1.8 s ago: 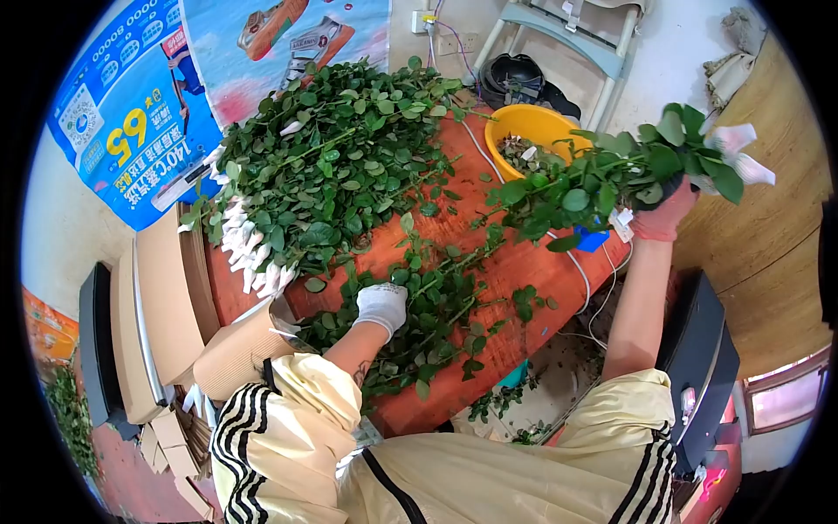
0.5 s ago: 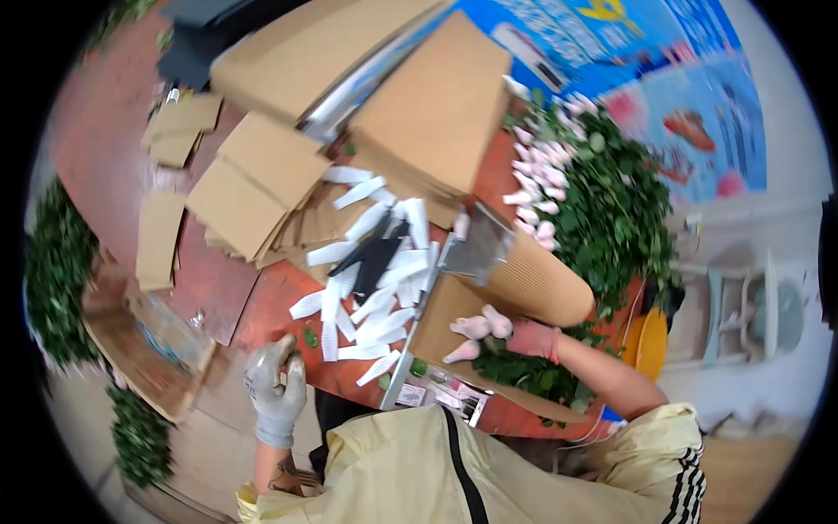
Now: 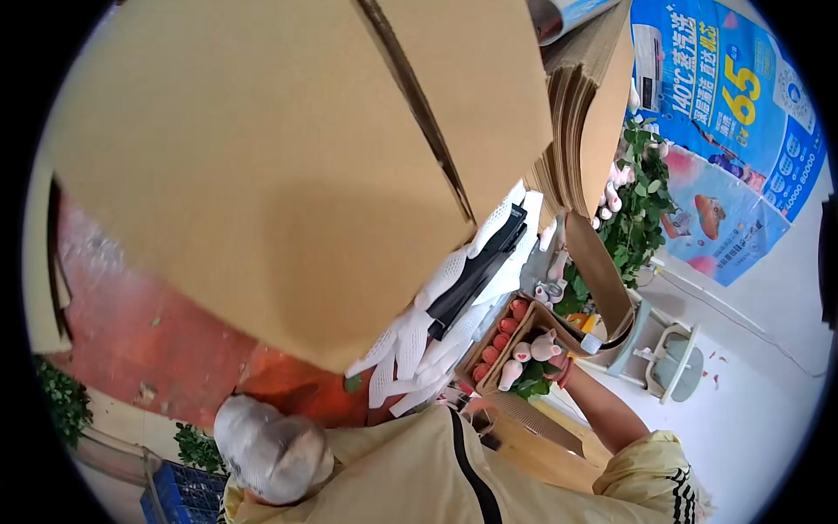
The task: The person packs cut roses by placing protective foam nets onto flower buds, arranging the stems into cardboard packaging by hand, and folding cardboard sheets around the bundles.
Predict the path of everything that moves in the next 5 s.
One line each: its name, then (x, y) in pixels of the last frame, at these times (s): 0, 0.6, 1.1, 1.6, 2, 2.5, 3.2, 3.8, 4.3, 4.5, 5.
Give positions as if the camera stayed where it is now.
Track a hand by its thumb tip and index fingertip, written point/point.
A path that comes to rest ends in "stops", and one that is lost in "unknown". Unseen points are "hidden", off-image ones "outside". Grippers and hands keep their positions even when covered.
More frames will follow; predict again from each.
bunch of pink roses: (530, 367) (526, 372) (532, 381) (565, 387) (571, 391) (588, 401) (574, 396) stops
long-stemmed pink rose: hidden hidden (546, 363) (563, 373) (607, 397) (605, 379) (605, 400) (564, 391) (584, 403) (617, 396) (563, 371)
white foam net: hidden hidden (528, 335) (546, 339) (599, 402) (668, 400) (615, 405) (626, 421) (634, 441) (658, 400) (514, 330)
left hand: (318, 449)/(302, 434) (302, 425)/(307, 408) (569, 417)/(586, 393) (541, 365)/(537, 345) (549, 374)/(557, 346) (563, 407)/(560, 383) (535, 410)/(557, 378) (520, 396)/(534, 370) (514, 398)/(533, 371) (521, 403)/(544, 373) (536, 398)/(552, 369)
right hand: (547, 319)/(509, 308) (529, 378)/(523, 348) (553, 376)/(562, 348) (572, 380)/(581, 356) (618, 419)/(635, 401) (656, 401)/(656, 389) (627, 429)/(639, 407) (620, 415)/(620, 410) (624, 433)/(630, 429) (641, 409)/(644, 404) (552, 374)/(555, 358)

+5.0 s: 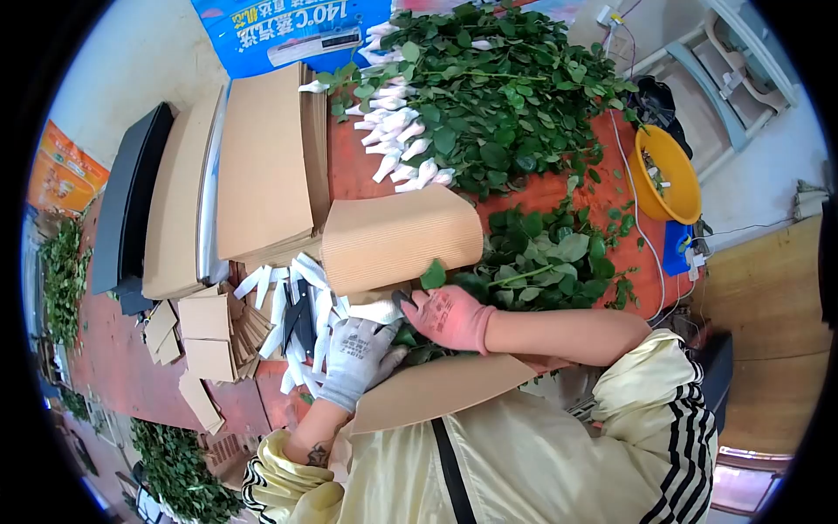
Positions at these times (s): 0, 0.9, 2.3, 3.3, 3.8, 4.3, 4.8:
bunch of pink roses: (458, 321) (439, 330) (433, 329) (441, 332) (438, 330) (438, 333) (441, 337)
white foam net: hidden (390, 354) (396, 351) (307, 347) hidden hidden hidden
white foam net: hidden hidden (395, 335) (395, 335) (395, 335) (390, 337) (377, 341)
white foam net: (376, 312) (393, 294) stops
left hand: (403, 351)/(398, 318) (382, 340)/(380, 317) (373, 335)/(367, 333) (322, 353)/(315, 341) (386, 368)/(393, 355) (384, 351)/(383, 329) (351, 349)/(346, 345)
right hand: (421, 316)/(410, 302) (435, 330)/(426, 323) (433, 350)/(436, 343) (429, 356)/(436, 341) (435, 340)/(426, 325) (423, 337)/(416, 326) (425, 333)/(421, 328)

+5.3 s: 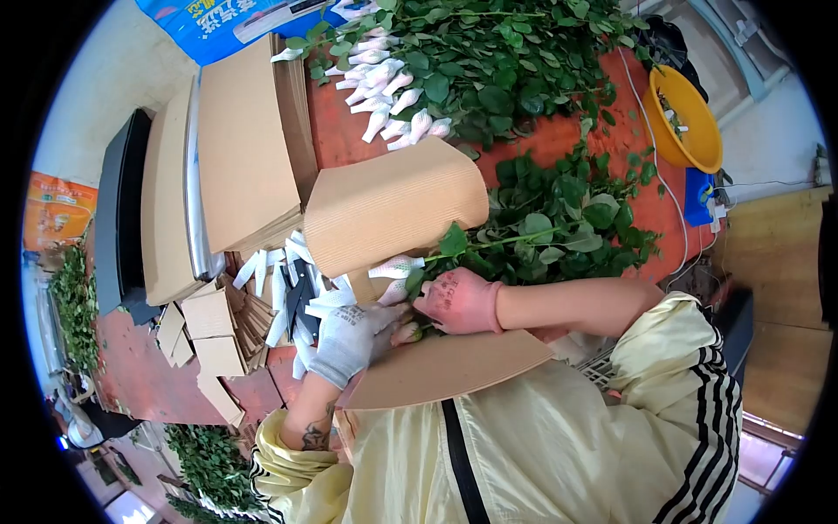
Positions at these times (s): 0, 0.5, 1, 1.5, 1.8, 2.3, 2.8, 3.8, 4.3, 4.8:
long-stemmed pink rose: (498, 242) (498, 242) (498, 242) (498, 242) (498, 242) (498, 242) (498, 242) (671, 157) (497, 230) (489, 240)
white foam net: (393, 293) (393, 293) (393, 293) (393, 293) (389, 297) (390, 298) (335, 300) hidden hidden hidden
white foam net: (393, 267) (393, 267) (393, 267) (393, 267) (393, 267) (393, 267) (393, 267) (563, 213) (391, 281) (383, 282)
left hand: (401, 327)/(404, 310) (405, 328)/(402, 307) (409, 342)/(402, 310) (408, 340)/(404, 309) (398, 329)/(392, 301) (365, 311)/(363, 303) (395, 334)/(391, 298) (403, 333)/(397, 305) (406, 334)/(397, 305) (373, 299)/(366, 280)
right hand: (435, 317)/(435, 305) (436, 333)/(442, 316) (430, 302)/(416, 271) (421, 296)/(406, 284) (423, 295)/(408, 283) (427, 292)/(411, 278) (427, 295)/(414, 283) (655, 210)/(641, 166) (436, 280)/(412, 265) (425, 279)/(405, 265)

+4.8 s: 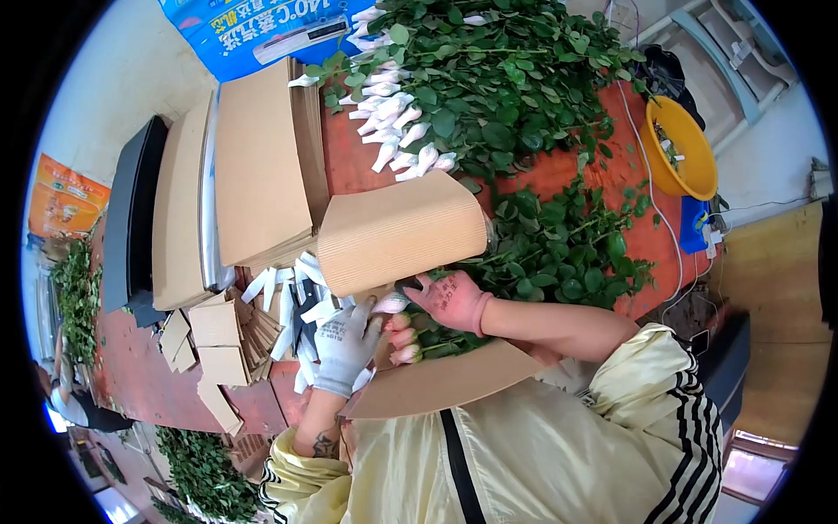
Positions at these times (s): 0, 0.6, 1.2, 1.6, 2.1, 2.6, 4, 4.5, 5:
long-stemmed pink rose: hidden hidden hidden (530, 128) (507, 148) (525, 143) (517, 250) (550, 229) (582, 252)
white foam net: (388, 304) (367, 305) hidden hidden hidden hidden hidden hidden hidden
white foam net: (444, 162) (444, 162) (444, 162) (444, 162) (446, 168) (454, 164) (401, 319) hidden hidden
left hand: (377, 320)/(371, 302) (333, 319)/(329, 311) (412, 352)/(408, 327) (404, 332)/(397, 301) (402, 329)/(397, 303) (405, 329)/(397, 304) (371, 363)/(370, 345) (390, 352)/(338, 260) (533, 319)/(555, 242)
right hand: (427, 303)/(408, 290) (421, 299)/(411, 287) (432, 301)/(413, 289) (467, 109)/(460, 99) (460, 158)/(453, 148) (487, 141)/(484, 135) (471, 272)/(443, 263) (506, 238)/(491, 191) (565, 280)/(521, 227)

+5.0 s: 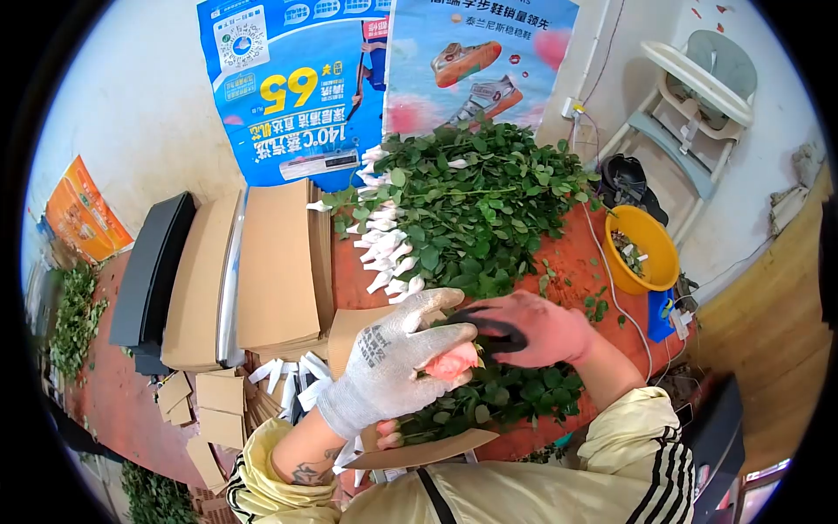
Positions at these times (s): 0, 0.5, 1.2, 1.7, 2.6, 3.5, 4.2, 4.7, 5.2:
bunch of pink roses: (471, 403) (471, 403) (471, 403) (471, 403) (437, 417) (440, 420) (439, 421) (439, 419) (431, 403)
long-stemmed pink rose: (504, 343) (558, 252) (455, 365) (457, 367) (437, 370) stops
left hand: (463, 375)/(470, 331) (368, 422)/(372, 388) (398, 440)/(391, 402) (397, 439)/(390, 409) (379, 410)/(377, 400) (381, 413)/(376, 398) (386, 426)/(378, 399) (384, 425)/(377, 397) (350, 419)/(347, 403)
right hand: (494, 361)/(464, 330) (593, 262)/(594, 239) (402, 395)/(392, 386) (416, 402)/(405, 393) (407, 423)/(411, 416) (409, 424)/(411, 412) (414, 440)/(418, 426) (417, 434)/(415, 427) (415, 426)/(416, 417)

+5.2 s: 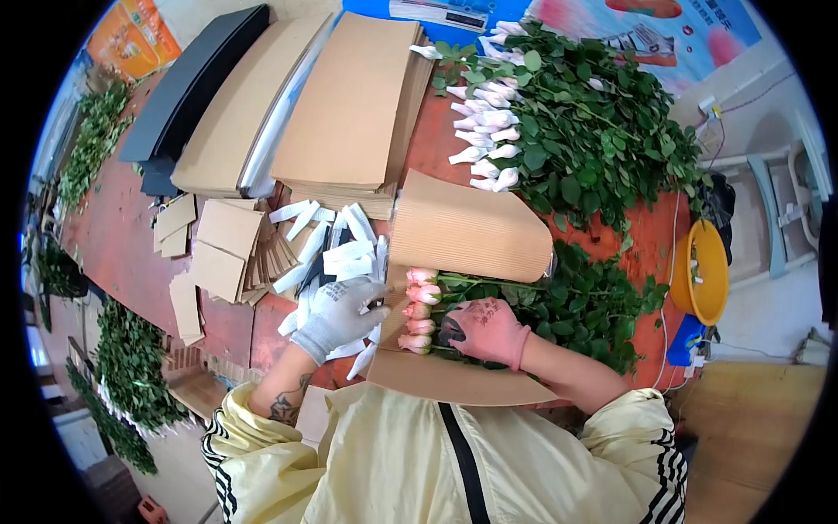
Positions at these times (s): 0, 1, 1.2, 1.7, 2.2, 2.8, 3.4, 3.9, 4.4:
bunch of pink roses: (478, 318) (484, 315) (487, 316) (491, 318) (492, 321) (492, 325) (496, 346) hidden hidden
corrugated cardboard wrapping sheet: (469, 233) (469, 233) (469, 233) (469, 233) (469, 233) (469, 233) (513, 179) (460, 306) (454, 310)
left hand: (386, 308)/(389, 286) (421, 322)/(426, 303) (420, 325)/(425, 305) (422, 327)/(427, 302) (419, 334)/(421, 312) (410, 331)/(415, 312) (391, 295)/(331, 195) (395, 384)/(389, 359) (304, 277)/(298, 261)
right hand: (453, 341)/(458, 330) (446, 345)/(453, 327) (445, 358)/(452, 342) (442, 352)/(451, 340) (454, 321)/(463, 301) (453, 312)/(459, 296) (585, 237)/(589, 196) (430, 336)/(409, 305) (419, 349)/(401, 321)

